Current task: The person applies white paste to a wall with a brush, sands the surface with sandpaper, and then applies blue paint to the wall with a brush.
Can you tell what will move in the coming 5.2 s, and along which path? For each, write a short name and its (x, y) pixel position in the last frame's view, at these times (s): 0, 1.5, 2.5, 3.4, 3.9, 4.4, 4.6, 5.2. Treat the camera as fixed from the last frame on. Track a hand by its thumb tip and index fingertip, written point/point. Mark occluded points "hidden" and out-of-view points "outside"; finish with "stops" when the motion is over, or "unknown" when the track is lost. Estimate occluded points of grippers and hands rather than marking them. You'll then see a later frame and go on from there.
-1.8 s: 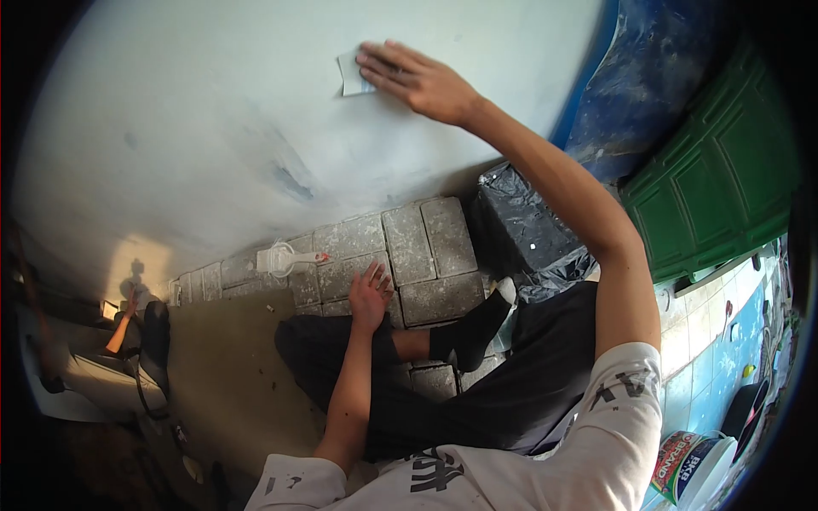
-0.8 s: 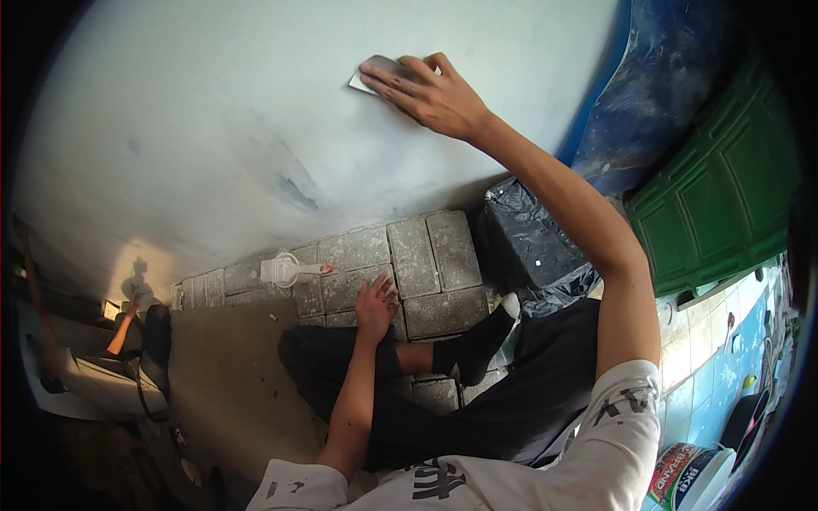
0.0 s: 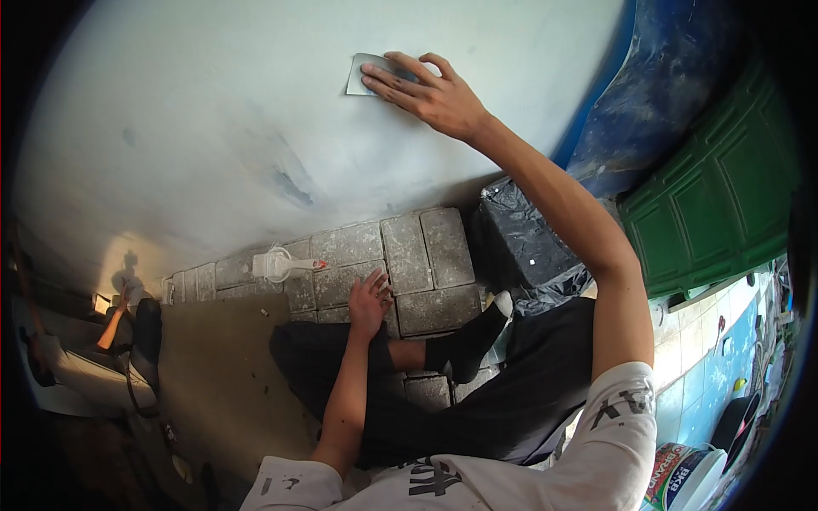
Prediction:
gray sandpaper sheet: (378, 75) (376, 64) (332, 88) (351, 84) (356, 68) (370, 66) (385, 46) (398, 31)
right hand: (404, 97)/(367, 77) (392, 84)/(358, 69) (345, 95)/(310, 79) (363, 106)/(326, 86) (370, 91)/(331, 71) (388, 84)/(352, 61) (400, 69)/(363, 45) (418, 55)/(377, 31)

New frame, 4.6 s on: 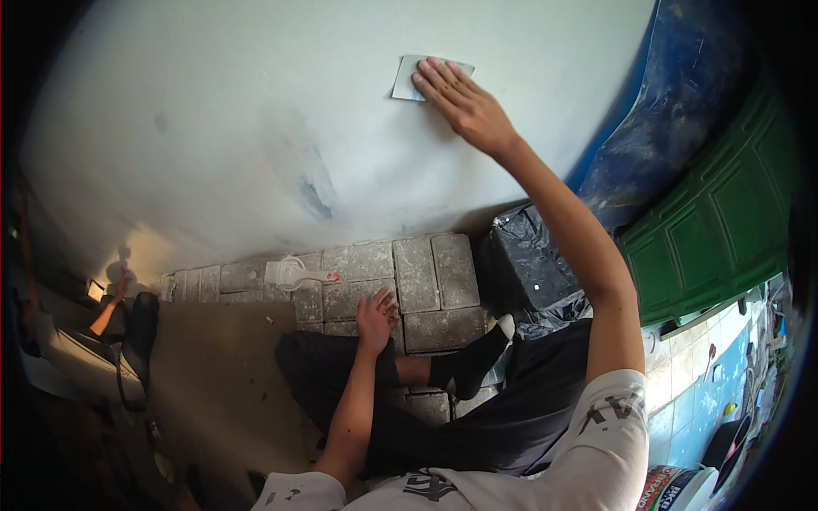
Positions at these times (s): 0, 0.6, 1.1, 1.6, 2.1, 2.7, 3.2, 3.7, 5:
gray sandpaper sheet: (431, 79) (444, 68) (420, 96) (416, 94) (402, 112) (411, 88) stops
plastic cup with paste-covered brush: (291, 273) (291, 273) (291, 273) (291, 273) (291, 273) (291, 273) (287, 274) (284, 271) (179, 293)
left hand: (360, 295)/(385, 288) (363, 295)/(387, 288) (363, 296)/(388, 290) (360, 298)/(385, 290) (363, 293)/(389, 286) (348, 313)/(342, 303) (315, 284)/(289, 276) (306, 277)/(288, 273) (186, 291)/(174, 300)
right hand: (441, 102)/(412, 76) (458, 92)/(427, 65) (440, 107)/(404, 87) (429, 117)/(397, 95) (424, 120)/(387, 101) (437, 104)/(396, 87) stops

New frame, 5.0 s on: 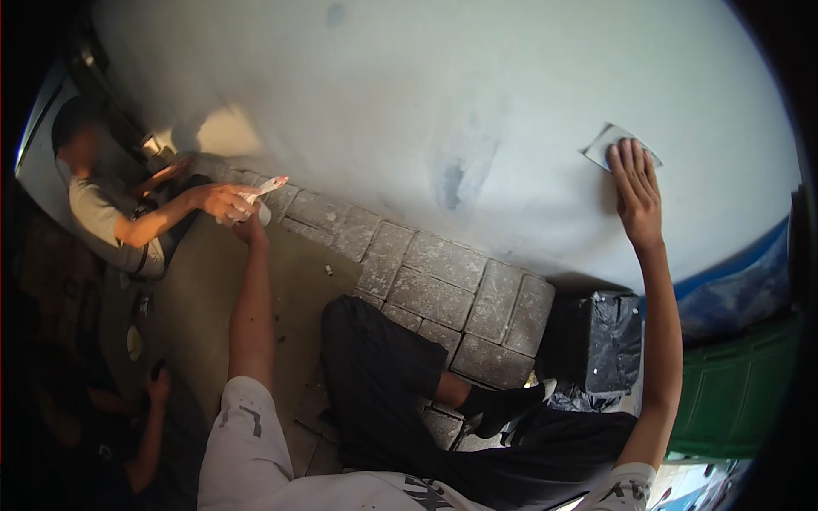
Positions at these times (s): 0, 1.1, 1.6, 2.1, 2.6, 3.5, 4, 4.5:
gray sandpaper sheet: (620, 152) (620, 153) (631, 147) (624, 158) (637, 175) (602, 160) (602, 145) (627, 144)
plastic cup with paste-covered brush: (253, 202) (197, 152) stops
left hand: (256, 199)/(236, 201) (391, 247)/(385, 232) (414, 264)/(436, 266) (415, 263)/(442, 269) stops
right hand: (630, 175)/(615, 144) (626, 180)/(616, 145) (627, 178)/(623, 137) (615, 187)/(608, 150) (650, 195)/(647, 158) (608, 185)/(600, 149) (601, 179)/(591, 144) (623, 173)/(617, 135)

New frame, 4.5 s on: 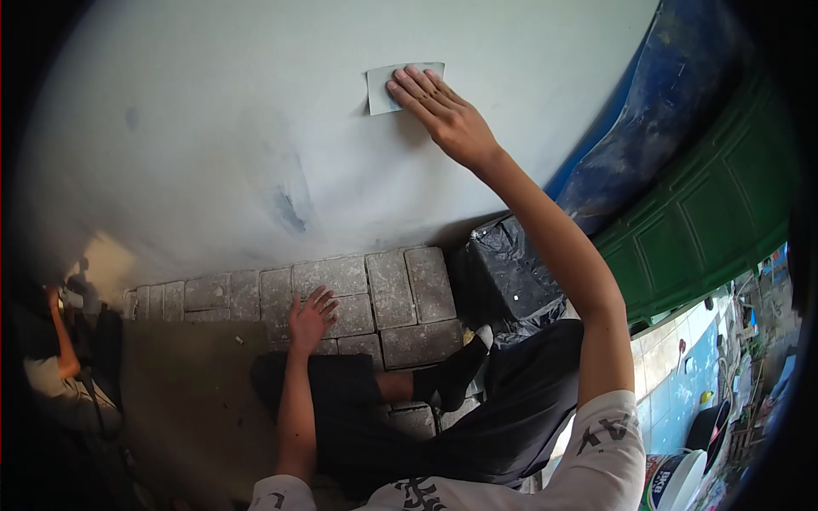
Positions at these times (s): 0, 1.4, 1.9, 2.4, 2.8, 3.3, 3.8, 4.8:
gray sandpaper sheet: (404, 88) (406, 96) (396, 86) (399, 89) (400, 104) (441, 86) (421, 97) (382, 98)
right hand: (416, 115)/(386, 87) (436, 110)/(408, 76) (421, 114)/(391, 86) (417, 124)/(388, 98) (423, 135)/(392, 110) (461, 109)/(435, 76) (436, 121)/(412, 89) (399, 117)/(369, 89)

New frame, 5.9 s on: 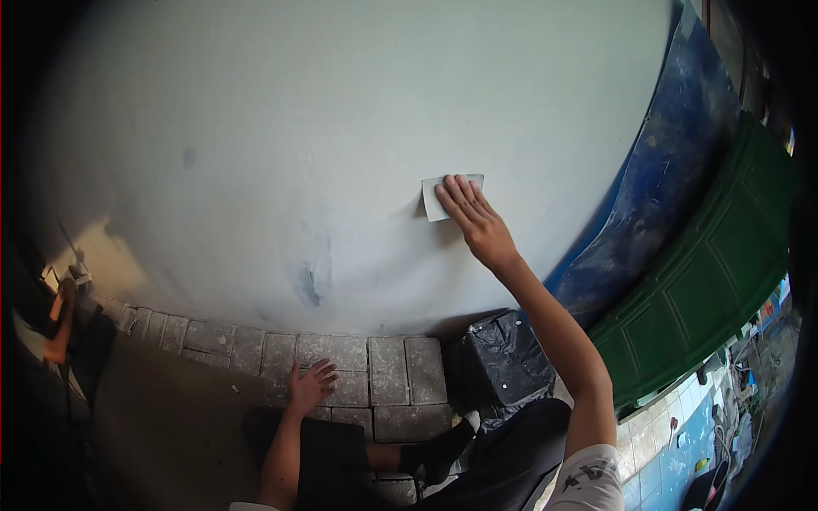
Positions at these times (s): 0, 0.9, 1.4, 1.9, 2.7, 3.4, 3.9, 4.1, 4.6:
gray sandpaper sheet: (451, 197) (434, 219) (416, 227) (407, 213) (475, 198) (455, 203) (435, 212) (434, 211) (441, 178)
right hand: (458, 222)/(435, 194) (449, 226)/(431, 198) (428, 235)/(406, 208) (414, 237)/(389, 213) (480, 222)/(459, 195) (461, 229)/(437, 205) (444, 233)/(421, 208) (441, 233)/(419, 207) (444, 205)/(419, 183)

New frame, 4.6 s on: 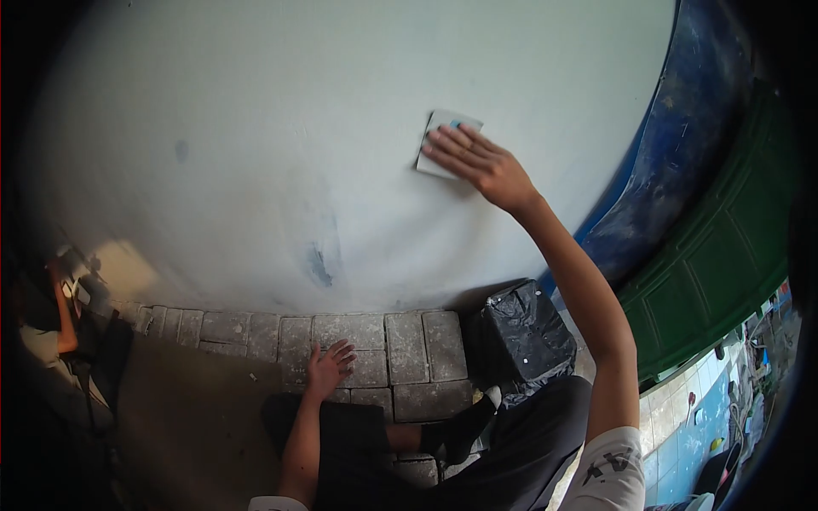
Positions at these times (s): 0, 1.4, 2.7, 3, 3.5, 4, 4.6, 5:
gray sandpaper sheet: (447, 143) (352, 77) (423, 91) (459, 117) (456, 68) (370, 95) (300, 105) (268, 110)
right hand: (453, 172)/(424, 150) (366, 119)/(324, 108) (444, 106)/(406, 86) (482, 123)/(446, 98) (485, 89)/(446, 61) (386, 124)/(349, 102) (317, 121)/(279, 114) (293, 107)/(254, 101)

